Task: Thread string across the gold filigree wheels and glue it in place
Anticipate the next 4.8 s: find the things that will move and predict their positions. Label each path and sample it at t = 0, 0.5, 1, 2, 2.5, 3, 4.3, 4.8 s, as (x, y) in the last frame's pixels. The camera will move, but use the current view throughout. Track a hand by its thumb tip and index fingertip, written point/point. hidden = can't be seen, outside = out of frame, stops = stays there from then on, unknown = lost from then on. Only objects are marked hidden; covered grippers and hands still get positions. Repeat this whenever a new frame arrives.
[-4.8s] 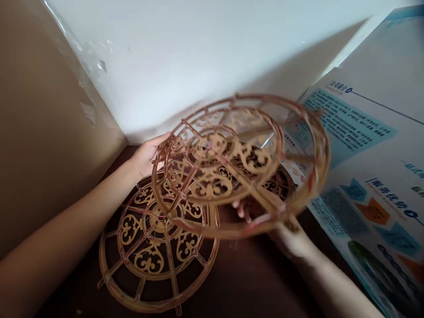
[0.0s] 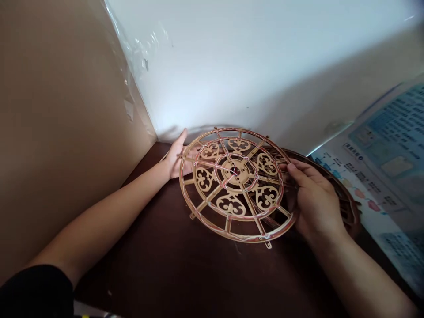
gold filigree wheel with red string: (235, 172) (222, 204) (231, 183) (222, 210) (223, 217) (224, 227) (223, 221) (230, 216)
left hand: (194, 127)/(219, 143) (205, 150)/(218, 158) (195, 136)/(219, 155) (211, 154)/(213, 170) (214, 158)/(219, 170) (212, 163)/(212, 171) (214, 158)/(206, 167) (215, 158)/(213, 166)
right hand: (283, 164)/(285, 162) (294, 154)/(284, 160) (275, 164)/(271, 166) (262, 171)/(250, 176) (259, 171)/(253, 181) (266, 167)/(254, 181) (258, 172)/(258, 181) (265, 170)/(265, 179)

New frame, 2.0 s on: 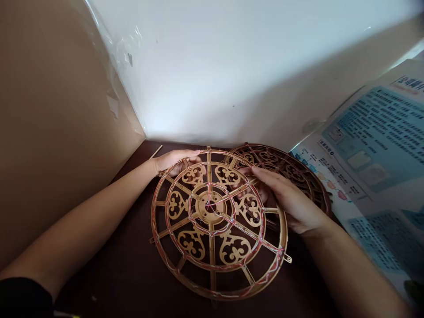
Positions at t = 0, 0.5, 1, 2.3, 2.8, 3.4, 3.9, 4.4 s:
gold filigree wheel with red string: (211, 206) (212, 213) (212, 223) (211, 217) (218, 212) (228, 219) (229, 227) (223, 234)
left hand: (200, 152)/(202, 168) (203, 156)/(208, 167) (200, 161)/(201, 168) (203, 156)/(195, 165) (203, 155)/(202, 164) (205, 163)/(202, 168) (206, 169)/(204, 173) (205, 169)/(207, 171)
right hand: (248, 166)/(237, 172) (245, 167)/(240, 176) (250, 163)/(240, 177) (243, 168)/(244, 177) (250, 166)/(250, 175) (255, 164)/(261, 179) (251, 167)/(265, 187) (245, 169)/(263, 195)

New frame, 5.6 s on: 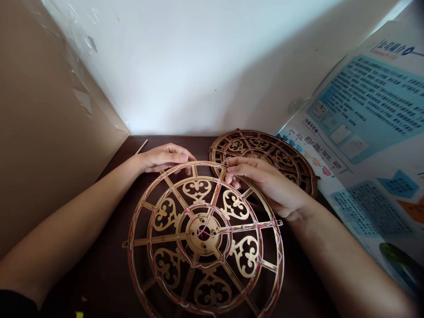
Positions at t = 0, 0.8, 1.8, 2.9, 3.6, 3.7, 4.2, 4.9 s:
gold filigree wheel with red string: (203, 232) (205, 237) (207, 241) (225, 235) (226, 231) stops
left hand: (190, 160)/(195, 164) (190, 150)/(196, 162) (190, 149)/(198, 160) (190, 163)/(198, 167) (188, 177)/(177, 179) (188, 177)/(177, 179) (189, 178)/(184, 183) (187, 181)/(183, 183)
right hand: (223, 172)/(225, 174) (222, 175)/(228, 177) (222, 174)/(225, 179) (226, 164)/(241, 179) (224, 164)/(244, 179) (224, 164)/(244, 179) (225, 166)/(240, 180) (225, 166)/(238, 180)

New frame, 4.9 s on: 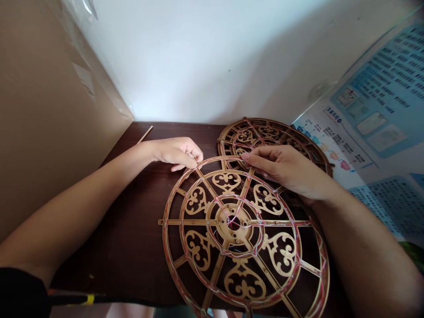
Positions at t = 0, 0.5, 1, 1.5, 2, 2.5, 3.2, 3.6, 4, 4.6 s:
gold filigree wheel with red string: (234, 223) (234, 222) (237, 222) (247, 186) (245, 185) (243, 184) (244, 183) (245, 168) (254, 143) (250, 144)
left hand: (194, 170)/(190, 172) (200, 166)/(190, 169) (206, 145)/(199, 163) (196, 162)/(201, 162) (189, 172)/(199, 166) (188, 170)/(200, 165) (188, 169)/(197, 163) (198, 154)/(199, 151) (196, 153)/(196, 156) (196, 156)/(197, 160)
right hand: (236, 155)/(248, 171) (236, 154)/(253, 170) (248, 148)/(248, 165) (267, 136)/(268, 150) (267, 137)/(268, 149) (272, 139)/(269, 148) (267, 142)/(266, 149) (277, 138)/(280, 142) (312, 126)/(312, 128) (308, 125)/(309, 127)

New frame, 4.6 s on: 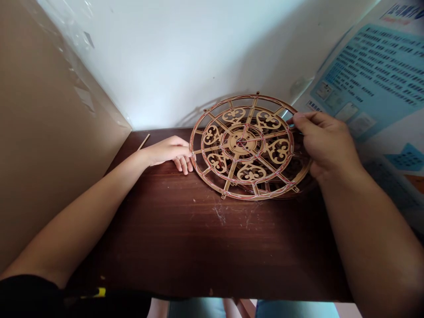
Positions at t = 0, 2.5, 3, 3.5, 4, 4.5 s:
gold filigree wheel with red string: (242, 142) (240, 127) (244, 130) (248, 131) (249, 131) (250, 134)
left hand: (192, 158)/(193, 162) (209, 171)/(217, 169) (203, 175)/(217, 170) (204, 178)/(217, 175) (206, 179)/(218, 179) (208, 174)/(215, 177)
right hand: (291, 120)/(291, 122) (291, 119)/(288, 124) (284, 171)/(279, 166) (267, 191)/(280, 186) (269, 191)/(279, 190) (272, 192)/(285, 190)

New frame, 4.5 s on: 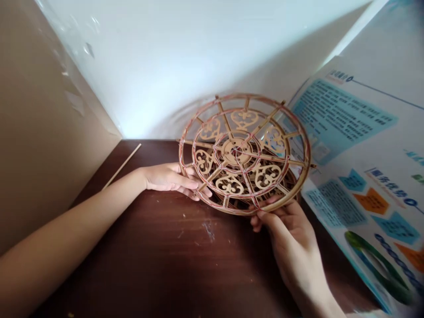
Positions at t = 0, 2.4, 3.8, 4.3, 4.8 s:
gold filigree wheel with red string: (237, 153) (228, 236) (229, 237) (231, 236) (253, 199)
left hand: (198, 187)/(204, 191) (195, 200)/(202, 190) (195, 201)/(201, 191) (198, 195)/(208, 185) (204, 187)/(208, 183)
right hand: (255, 207)/(266, 205) (286, 221)/(281, 209) (288, 221)/(285, 214) unknown

